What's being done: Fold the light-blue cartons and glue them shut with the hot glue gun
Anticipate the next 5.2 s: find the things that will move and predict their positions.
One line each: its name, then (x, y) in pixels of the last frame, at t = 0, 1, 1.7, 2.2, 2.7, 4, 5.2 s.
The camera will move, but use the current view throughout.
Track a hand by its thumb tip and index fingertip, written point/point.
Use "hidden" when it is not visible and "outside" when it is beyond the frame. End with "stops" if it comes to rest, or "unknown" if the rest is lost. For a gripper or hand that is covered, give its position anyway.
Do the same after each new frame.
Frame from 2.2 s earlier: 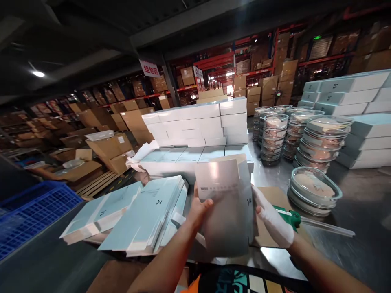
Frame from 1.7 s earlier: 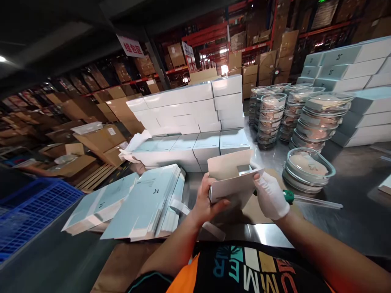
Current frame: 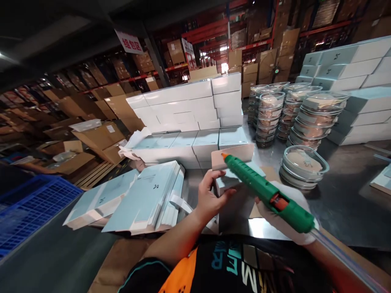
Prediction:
light-blue carton: (235, 183) (241, 192) (236, 189) (232, 139) (306, 154) (240, 198) (233, 193)
green hot glue gun: (272, 198) (278, 190) (278, 190) (278, 190) (278, 190) (278, 190) (312, 180)
round lidded glass container: (304, 164) (304, 164) (304, 164) (304, 161) (350, 164) (242, 190) hidden
left hand: (234, 189)/(225, 175) (225, 183)/(225, 173) (226, 182)/(226, 177) (213, 158)/(190, 140) (281, 172)/(288, 170) (234, 211)/(228, 196) (221, 186)/(217, 178)
right hand: (254, 197)/(258, 198) (257, 167)/(248, 160) (253, 184)/(245, 176) (294, 171)/(300, 164) (327, 164)/(316, 163) (259, 211)/(256, 180) (286, 190)/(291, 177)

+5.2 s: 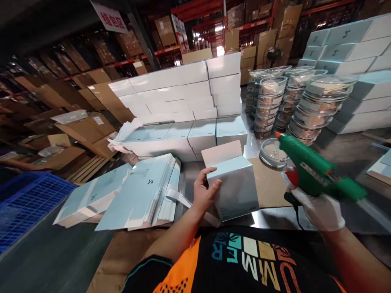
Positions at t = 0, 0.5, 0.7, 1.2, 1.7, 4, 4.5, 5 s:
light-blue carton: (233, 187) (237, 188) (236, 187) (236, 187) (232, 189) (135, 126) (135, 129) (135, 129)
light-blue carton: (136, 191) (136, 191) (136, 191) (136, 191) (136, 191) (136, 191) (133, 179) (223, 172)
green hot glue gun: (315, 171) (258, 182) (283, 170) (271, 182) (279, 182) stops
left hand: (220, 180)/(215, 171) (238, 189)/(231, 177) (231, 186)/(224, 175) (223, 182)/(220, 172) (224, 191)/(218, 179) (127, 131)/(129, 142) (131, 165)/(117, 163) (210, 182)/(213, 161)
right hand: (289, 183)/(293, 168) (259, 188)/(259, 192) (271, 179)/(273, 183) (269, 168)/(265, 166) (245, 188)/(242, 179) (232, 193)/(228, 192) (230, 193)/(227, 191) (250, 177)/(246, 153)

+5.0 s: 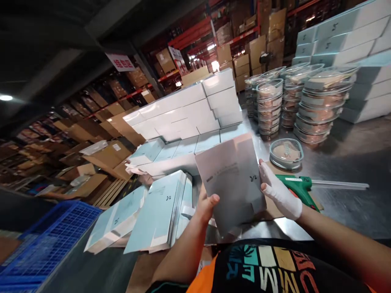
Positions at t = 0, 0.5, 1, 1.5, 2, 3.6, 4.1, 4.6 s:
light-blue carton: (232, 184) (241, 190) (233, 208) (255, 183) (246, 191) (243, 186) (246, 191) (254, 193)
green hot glue gun: (298, 186) (298, 186) (298, 186) (298, 186) (298, 186) (294, 200) (308, 166) (306, 171)
left hand: (220, 197)/(221, 173) (235, 202)/(237, 198) (231, 213)/(240, 208) (242, 202)/(222, 173) (238, 202)/(225, 183) (242, 193)/(229, 178) (235, 192)/(223, 177) (240, 196)/(231, 178)
right hand: (260, 186)/(253, 160) (272, 172)/(269, 158) (274, 200)/(258, 193) (295, 175)/(285, 163) (259, 170)/(257, 171) (275, 201)/(277, 197) (290, 178)/(291, 179) (273, 169)/(261, 161)

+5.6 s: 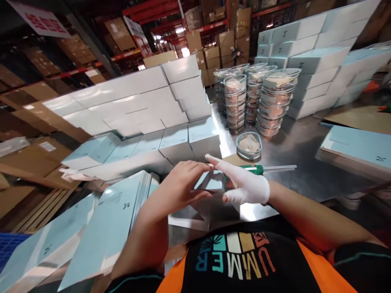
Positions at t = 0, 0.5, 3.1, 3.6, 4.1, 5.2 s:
light-blue carton: (215, 191) (205, 156) (222, 180) (217, 183) (219, 183) (223, 185)
green hot glue gun: (255, 170) (255, 170) hidden (267, 159) (257, 169) (257, 169)
round lidded glass container: (249, 146) (264, 135) hidden hidden hidden hidden
left hand: (211, 195)/(212, 172) (193, 186)/(178, 168) (217, 186)/(208, 175) (206, 184)/(199, 175) (209, 189)/(204, 175) (209, 202)/(198, 168)
right hand: (222, 186)/(212, 154) (274, 132)/(272, 134) unknown

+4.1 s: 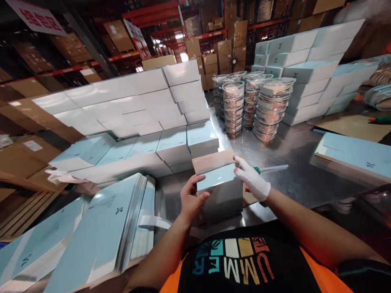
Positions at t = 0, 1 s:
left hand: (209, 194)/(203, 179) (208, 207)/(197, 171)
right hand: (233, 170)/(229, 162) (226, 192)/(230, 168)

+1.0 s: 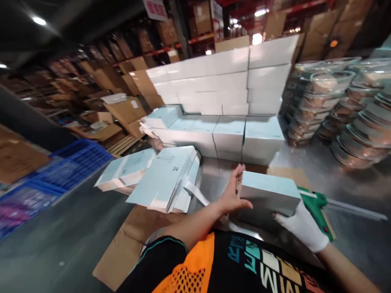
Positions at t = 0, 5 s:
light-blue carton: (269, 199) (181, 119)
light-blue carton: (164, 177) (285, 203)
left hand: (252, 210)/(245, 168) (264, 191)/(255, 173)
right hand: (272, 204)/(283, 181) (308, 181)/(297, 166)

